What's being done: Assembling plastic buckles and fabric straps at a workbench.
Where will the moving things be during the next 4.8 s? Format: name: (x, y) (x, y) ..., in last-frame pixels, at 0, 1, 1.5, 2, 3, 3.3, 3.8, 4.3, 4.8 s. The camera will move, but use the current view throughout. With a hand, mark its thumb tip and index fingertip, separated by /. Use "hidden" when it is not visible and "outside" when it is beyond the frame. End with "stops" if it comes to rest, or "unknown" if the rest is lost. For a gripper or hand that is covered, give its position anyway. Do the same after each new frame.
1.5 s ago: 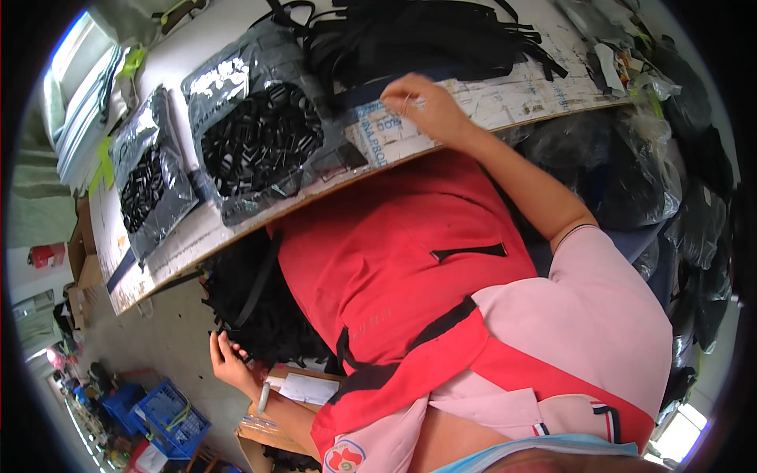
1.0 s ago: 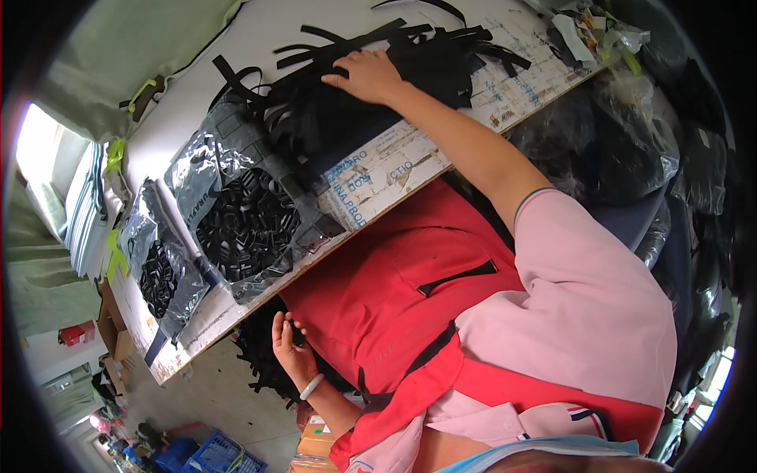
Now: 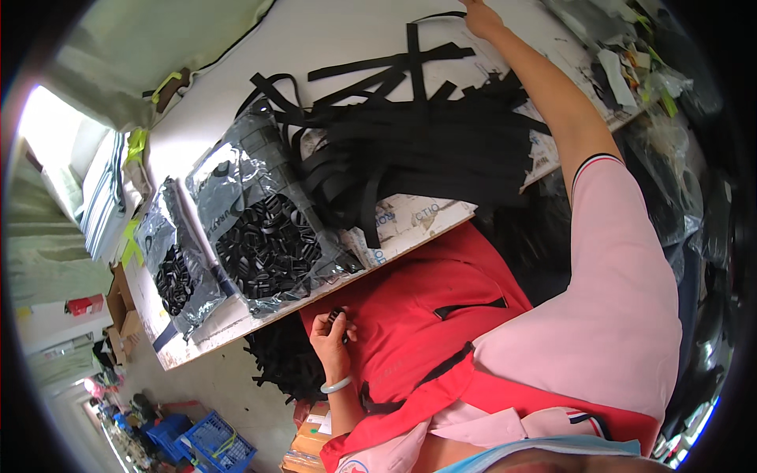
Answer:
black fabric strap: (440, 15) (380, 323) (363, 337) (347, 319) (340, 338) (311, 378) hidden hidden hidden
black fabric strap: hidden hidden hidden hidden hidden hidden (430, 191) (365, 339) (361, 336)
black plastic buckle: (336, 316) (326, 297) (318, 316) (335, 308) (331, 363) (283, 404) hidden hidden hidden
black plastic buckle: (343, 335) (324, 330) (325, 344) (342, 343) hidden hidden (285, 375) (324, 321) (319, 319)
left hand: (341, 315)/(340, 318) (332, 310)/(335, 305) (326, 324)/(318, 318) (328, 321)/(336, 311) (324, 373)/(328, 369) (278, 407)/(280, 401) (285, 375)/(278, 363) (330, 334)/(331, 322) (330, 327)/(321, 319)
right hand: (461, 14)/outside (347, 302)/(353, 306) (338, 313)/(342, 316) (346, 309)/(346, 305) (330, 305)/(335, 304) (410, 139)/(386, 141) (433, 159)/(394, 155) (336, 330)/(345, 335) (330, 316)/(335, 320)

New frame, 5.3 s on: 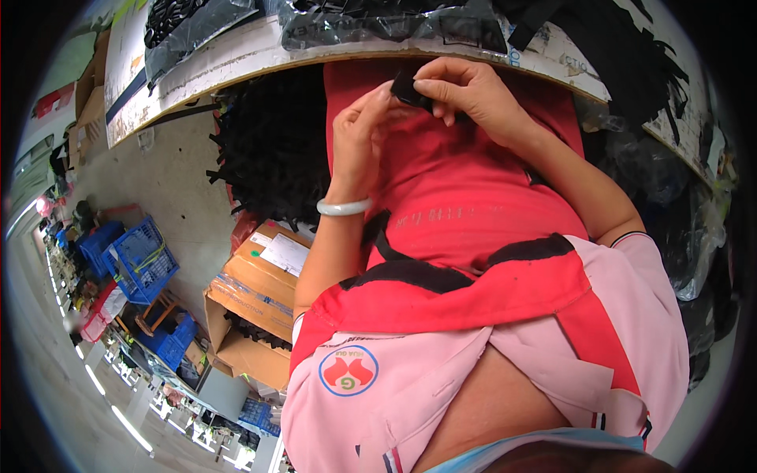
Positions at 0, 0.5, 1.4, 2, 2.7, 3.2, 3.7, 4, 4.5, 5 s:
black fabric strap: (412, 93) (419, 111) hidden hidden hidden hidden hidden hidden hidden hidden
black fabric strap: (535, 20) (535, 20) (535, 20) (535, 20) (535, 20) (535, 20) (520, 25) (507, 14) (522, 72) (500, 102)
handful of black plastic buckles: hidden hidden hidden outside (406, 20) (439, 98) (427, 109) (428, 111) (414, 95) (431, 109)
black plastic buckle: hidden hidden hidden hidden hidden (445, 59) (441, 69) (450, 74) (442, 61) (436, 88)
left hand: (397, 99)/(403, 85) (399, 87)/(397, 75) (313, 63)/(294, 43) outside (431, 9)/(435, 9) (449, 71)/(457, 68) (436, 76)/(446, 77) (445, 80)/(448, 84) (441, 72)/(440, 70) (440, 80)/(444, 79)
right hand: (421, 87)/(413, 86) (422, 103)/(437, 113) (414, 90)/(420, 93) (424, 109)/(425, 106) outside/(450, 14) (467, 61)/(457, 58) (543, 24)/(531, 6) (525, 12)/(516, 0) (501, 44)/outside (471, 59)/(462, 61)

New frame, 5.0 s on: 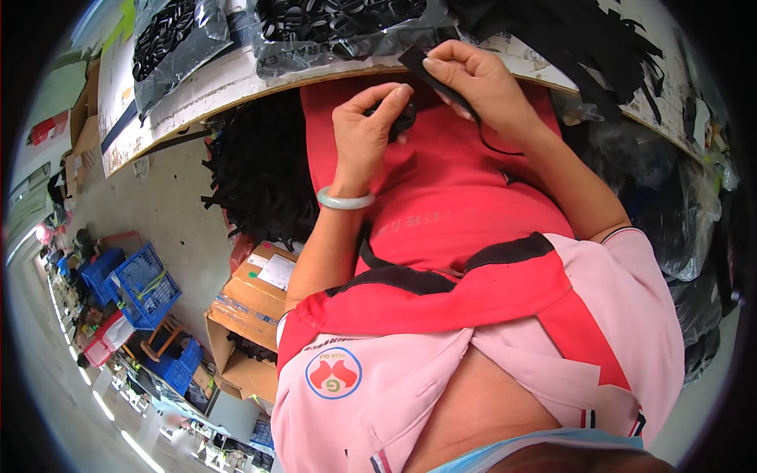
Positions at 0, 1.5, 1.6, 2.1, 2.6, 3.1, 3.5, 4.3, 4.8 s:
black fabric strap: (466, 106) (477, 130) (474, 136) (473, 129) (468, 130) (457, 115) (429, 108) (289, 171) hidden
handful of black plastic buckles: (400, 122) (405, 122) (404, 129) (398, 120) (387, 113) (405, 132) (395, 129) (241, 239) (372, 164)
black plastic buckle: (402, 101) (427, 93) (423, 94) (426, 91) (415, 87) (422, 83) (407, 93) (226, 196) hidden
left hand: (405, 93)/(410, 91) (423, 100)/(422, 97) (420, 101)/(420, 101) (422, 101)/(418, 95) (412, 98)/(407, 91) (413, 105)/(412, 99) (401, 95)/(402, 90) (226, 214)/(217, 204) (366, 133)/(368, 109)
right hand: (430, 68)/(424, 71) (460, 104)/(461, 113) (446, 106)/(449, 117) (444, 84)/(442, 99) (438, 87)/(436, 98) (435, 83)/(426, 90) (437, 98)/(449, 108) (376, 109)/(380, 116) (379, 144)/(385, 149)

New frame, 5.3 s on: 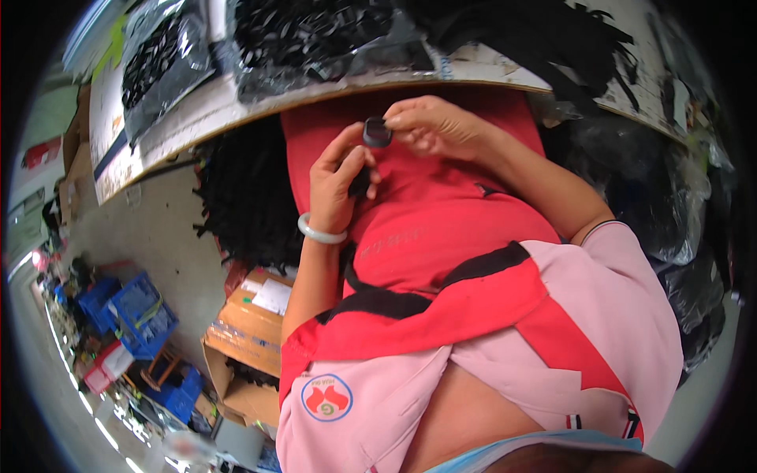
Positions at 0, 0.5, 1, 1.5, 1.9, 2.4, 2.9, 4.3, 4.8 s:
black fabric strap: hidden (452, 47) (440, 111) (444, 159) (444, 155) (436, 163) (406, 134) hidden hidden
handful of black plastic buckles: (360, 182) (382, 178) (383, 157) (366, 146) (366, 148) (375, 163) (376, 164) (305, 195) (360, 183)
black plastic buckle: (377, 132) (397, 139) (397, 108) (393, 116) (389, 114) (384, 119) (387, 118) hidden hidden
left hand: (357, 149)/(366, 132) (385, 145)/(396, 163) (391, 121)/(401, 117) (394, 132)/(393, 122) (388, 131)/(383, 121) (372, 122)/(384, 116) (381, 127)/(388, 119) (302, 165)/(295, 147) (379, 150)/(379, 147)
right hand: (392, 123)/(390, 128) (462, 57)/(450, 40) (440, 95)/(440, 86) (416, 128)/(420, 138) (409, 111)/(406, 123) (398, 122)/(394, 121) (406, 129)/(406, 123) (524, 98)/(524, 100) (412, 159)/(417, 155)

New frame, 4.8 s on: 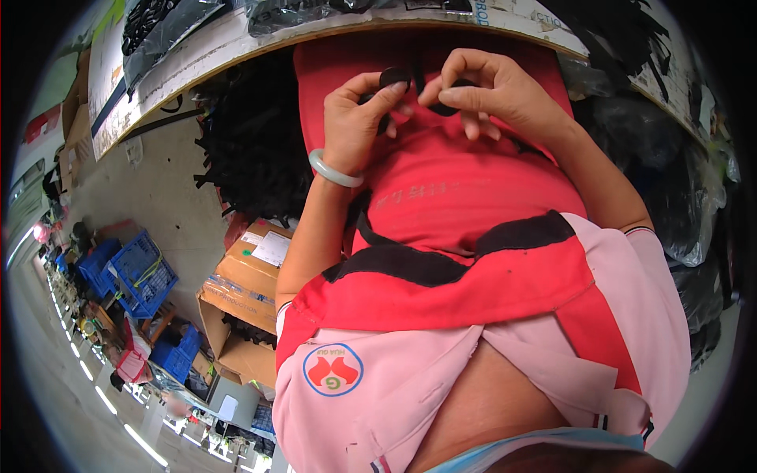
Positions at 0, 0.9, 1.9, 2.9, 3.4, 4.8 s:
black fabric strap: (440, 106) (433, 98) (425, 98) (418, 70) (317, 128) hidden
handful of black plastic buckles: (381, 121) (388, 117) (382, 95) (369, 85) (254, 212) (404, 103)
black plastic buckle: (396, 78) (394, 66) (411, 54) (404, 55) (260, 174) hidden
left hand: (404, 86)/(404, 85) (405, 77)/(407, 71) (398, 77)/(396, 60) (404, 65)/(402, 53) (251, 178)/(249, 161) (412, 64)/(425, 73)
right hand: (446, 93)/(450, 92) (417, 69)/(415, 76) (426, 45)/(417, 58) (420, 46)/(416, 45) (376, 58)/(375, 63) outside

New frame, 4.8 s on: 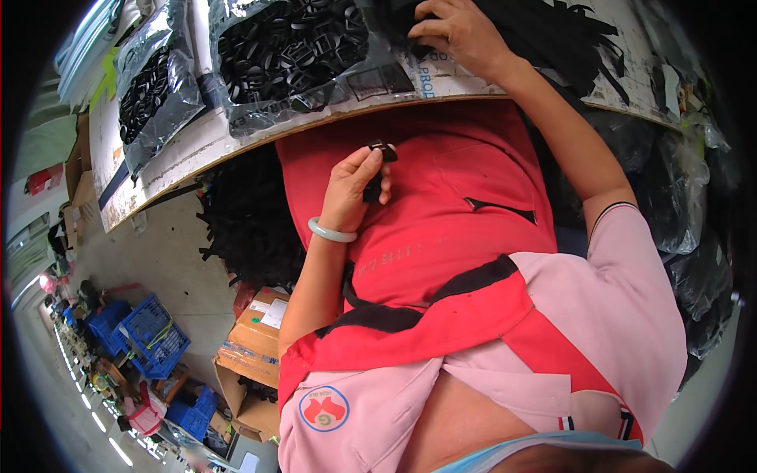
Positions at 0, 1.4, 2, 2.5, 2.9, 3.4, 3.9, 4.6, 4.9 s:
black fabric strap: (416, 45) (428, 167) (430, 172) (412, 171) (275, 221) hidden hidden hidden hidden
black fabric strap: hidden hidden hidden hidden (442, 52) (406, 194) (406, 179) (383, 186) (372, 188)
handful of black plastic buckles: (373, 187) (345, 180) (351, 178) (342, 200) (220, 281) (332, 198) (325, 187) (335, 196) (324, 194)
black plastic buckle: (383, 153) (360, 133) (361, 137) (361, 170) (223, 237) hidden hidden hidden hidden
left hand: (374, 150)/(388, 155) (365, 157)/(359, 146) (351, 140)/(352, 133) (349, 170)/(351, 160) (198, 270)/(202, 262) (326, 169)/(336, 167) (342, 164)/(336, 151) (326, 171)/(339, 156) (334, 175)/(336, 160)
right hand: (424, 34)/(420, 28) (368, 127)/(359, 123) (380, 149)/(382, 133) (359, 148)/(365, 155) (448, 51)/(449, 41) (360, 167)/(366, 170) (343, 138)/(351, 150) (351, 156)/(349, 159) (345, 171)/(341, 156)

